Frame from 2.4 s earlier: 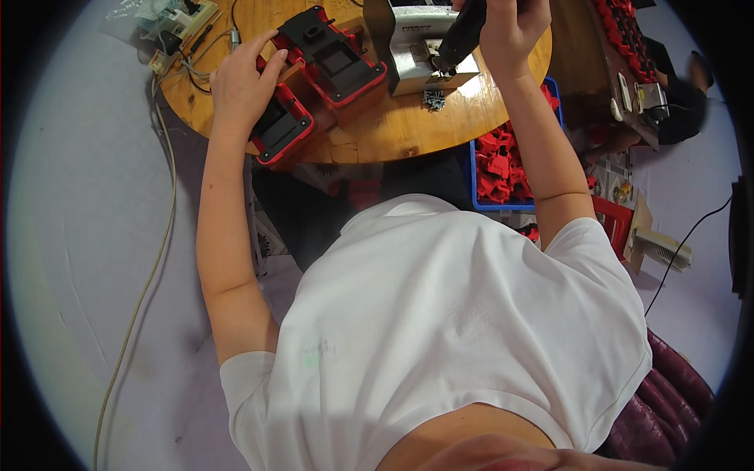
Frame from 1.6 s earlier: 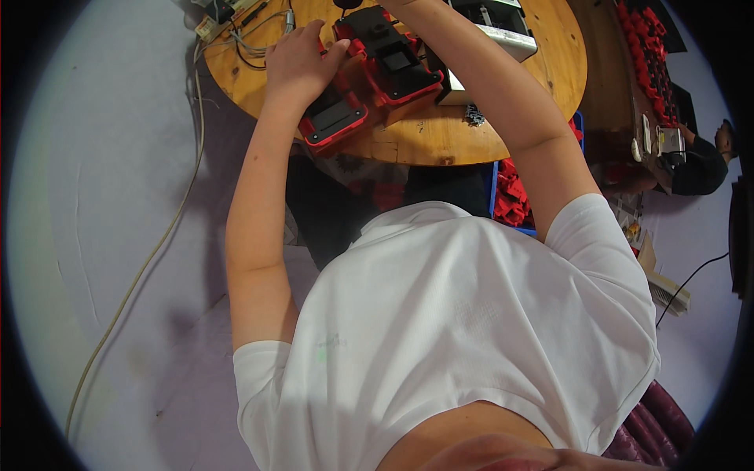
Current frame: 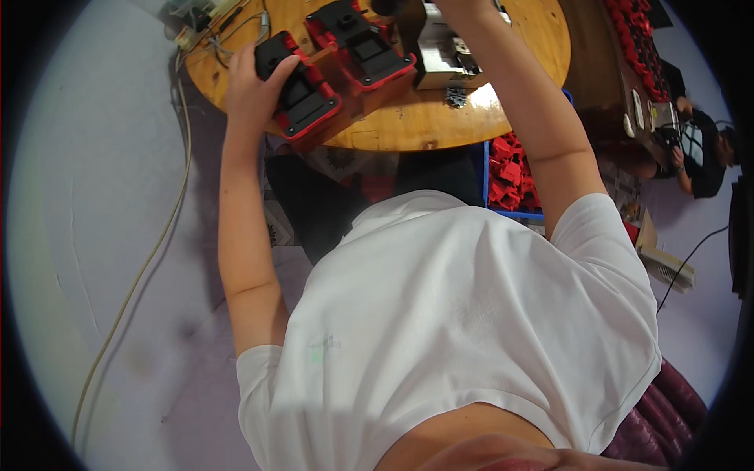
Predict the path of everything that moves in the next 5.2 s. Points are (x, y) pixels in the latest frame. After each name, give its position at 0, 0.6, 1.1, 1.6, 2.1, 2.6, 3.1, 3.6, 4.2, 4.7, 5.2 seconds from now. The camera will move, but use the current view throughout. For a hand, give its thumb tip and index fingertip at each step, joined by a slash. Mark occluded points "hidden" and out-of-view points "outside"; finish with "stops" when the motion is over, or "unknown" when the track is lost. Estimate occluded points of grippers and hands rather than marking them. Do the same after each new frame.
black electric screwdriver: (386, 6) (241, 35) (244, 37) (493, 38) (299, 25) (183, 77) (185, 76) outside (513, 5) (469, 45) (383, 36)
red and black plastic housing: (295, 85) (284, 93) (287, 91) (294, 90) (289, 90) (280, 93) (281, 91) (293, 99) (293, 99) hidden hidden
red and black plastic housing: (360, 45) (360, 45) (360, 45) (360, 45) (360, 45) (360, 45) (360, 45) (362, 50) (357, 50) (280, 83) (263, 76)
left hand: (296, 60)/(253, 40) (300, 61)/(253, 46) (301, 62)/(256, 48) (293, 60)/(252, 48) (285, 66)/(266, 56) (294, 69)/(260, 61) (290, 68)/(266, 61) (377, 25)/(329, 16) (358, 22)/(317, 19) (268, 10)/(305, 30) (218, 34)/(241, 24)
right hand: outside outside outside (533, 2)/outside unknown

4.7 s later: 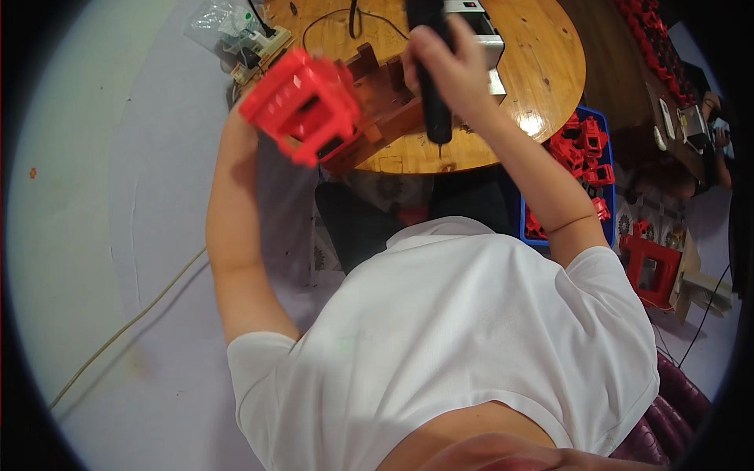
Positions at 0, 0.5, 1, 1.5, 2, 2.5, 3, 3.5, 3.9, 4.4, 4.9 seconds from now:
black electric screwdriver: (431, 65) (383, 69) (412, 141) (413, 132) (367, 72) outside (523, 32) (516, 54) stops
red and black plastic housing: (302, 106) (297, 102) (608, 141) hidden hidden hidden hidden hidden hidden hidden hidden
left hand: (299, 53)/(332, 67) (266, 68)/(285, 61) (616, 89)/(602, 79) (520, 67)/(522, 55) (285, 56)/(283, 46) (309, 20)/(273, 11) (380, 19)/(376, 26) (380, 83)/(367, 81) outside outside (363, 22)/(378, 5)
right hand: (410, 32)/(411, 36) (350, 84)/(360, 76) (353, 85)/(367, 72) (351, 92)/(359, 72) (322, 35)/(341, 38) outside (491, 17)/(498, 28) (484, 38)/(494, 31) outside outside (452, 16)/outside

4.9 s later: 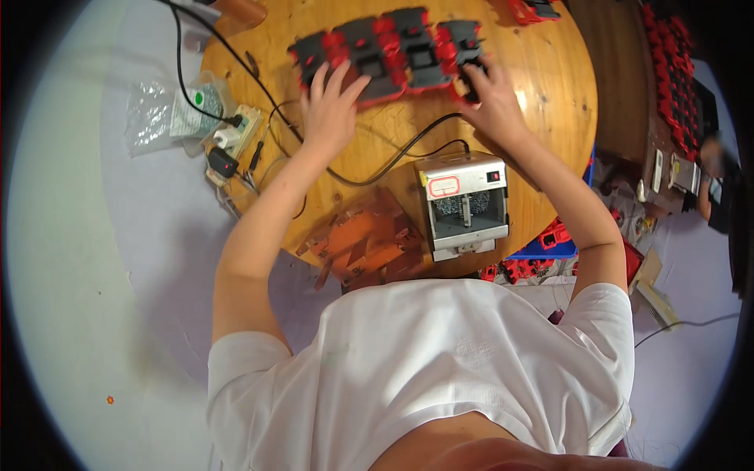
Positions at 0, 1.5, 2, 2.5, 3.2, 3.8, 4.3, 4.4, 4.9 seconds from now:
red and black plastic housing: (313, 62) (311, 98) stops
red and black plastic housing: (364, 60) (364, 93) stops
red and black plastic housing: (412, 49) (416, 79) stops
red and black plastic housing: (464, 54) (463, 71) stops
red and black plastic housing: (533, 9) (540, 20) (524, 79) (526, 84) stops
red and black plastic housing: hidden (571, 41) (560, 100) (562, 104) (562, 104) (562, 104) (554, 81) (556, 76) (558, 88)
red and black plastic housing: outside outside outside outside outside (319, 6) (323, 11) stops
red and black plastic housing: outside outside outside outside outside (366, 7) outside stops
red and black plastic housing: outside outside outside outside outside (463, 3) outside stops
red and black plastic housing: outside outside outside outside outside (509, 14) (508, 4) stops
left hand: (348, 106)/(366, 80) (538, 57)/(558, 48) (520, 118)/(540, 100) outside outside (329, 38)/(331, 11) (320, 227)/(300, 207) (318, 240)/(299, 220) (531, 116)/(522, 81)
right hand: (459, 101)/(465, 66) (566, 58)/(584, 44) (565, 115)/(578, 110) outside outside (523, 8)/outside (523, 62)/(551, 48) (531, 60)/(553, 48) (552, 102)/(555, 88)

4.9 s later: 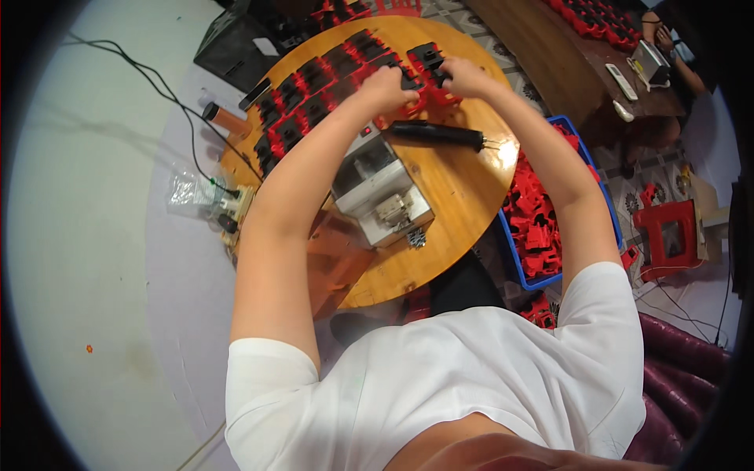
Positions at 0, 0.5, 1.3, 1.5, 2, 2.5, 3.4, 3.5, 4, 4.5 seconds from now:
black electric screwdriver: (438, 134) (438, 134) (438, 134) (438, 134) (438, 134) (438, 134) (414, 104) (403, 97) (417, 106) (358, 124)
red and black plastic housing: (395, 77) (384, 75) (262, 268) (269, 279) (288, 280) (306, 274) (301, 279) stops
red and black plastic housing: (432, 68) (424, 71) (298, 239) (305, 244) (312, 246) (320, 241) (318, 247) stops
left hand: (414, 97)/(394, 81) (409, 103)/(399, 82) (298, 284)/(277, 275) (301, 294)/(282, 284) (321, 294)/(306, 283) (297, 258)/(270, 246) (297, 266)/(272, 253) (297, 265)/(271, 252) unknown
right hand: (443, 84)/(443, 74) (433, 95)/(429, 76) (334, 259)/(319, 241) (347, 258)/(327, 243) (332, 257)/(321, 235) (307, 255)/(294, 224) (442, 105)/(436, 89) (434, 92)/(425, 75) (449, 106)/(447, 93) (339, 113)/(347, 70)

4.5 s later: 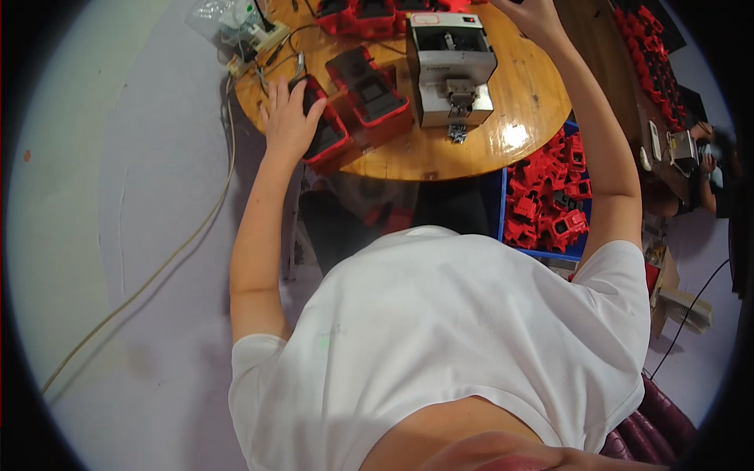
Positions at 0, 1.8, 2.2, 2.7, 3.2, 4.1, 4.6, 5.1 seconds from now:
black electric screwdriver: (509, 4) (471, 84) (484, 79) (489, 41) (461, 74) (392, 76) (470, 76) (469, 82)
left hand: (319, 102)/(298, 80) (324, 85)/(315, 65) stops
right hand: outside (501, 38)/(507, 23) (522, 48)/(528, 27) (466, 43)/(491, 30) (482, 9)/(482, 5) (412, 22)/outside (512, 34)/(514, 10) (509, 39)/(511, 15)

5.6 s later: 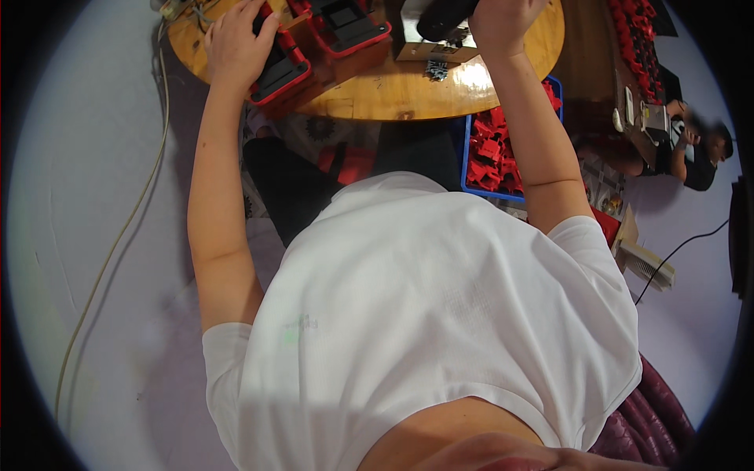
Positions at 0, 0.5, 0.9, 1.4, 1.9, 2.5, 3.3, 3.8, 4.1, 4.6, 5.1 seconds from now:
black electric screwdriver: (445, 16) (335, 22) (329, 24) (454, 5) (463, 17) (286, 36) (450, 5) (456, 15) (403, 5) (468, 11) (316, 27)

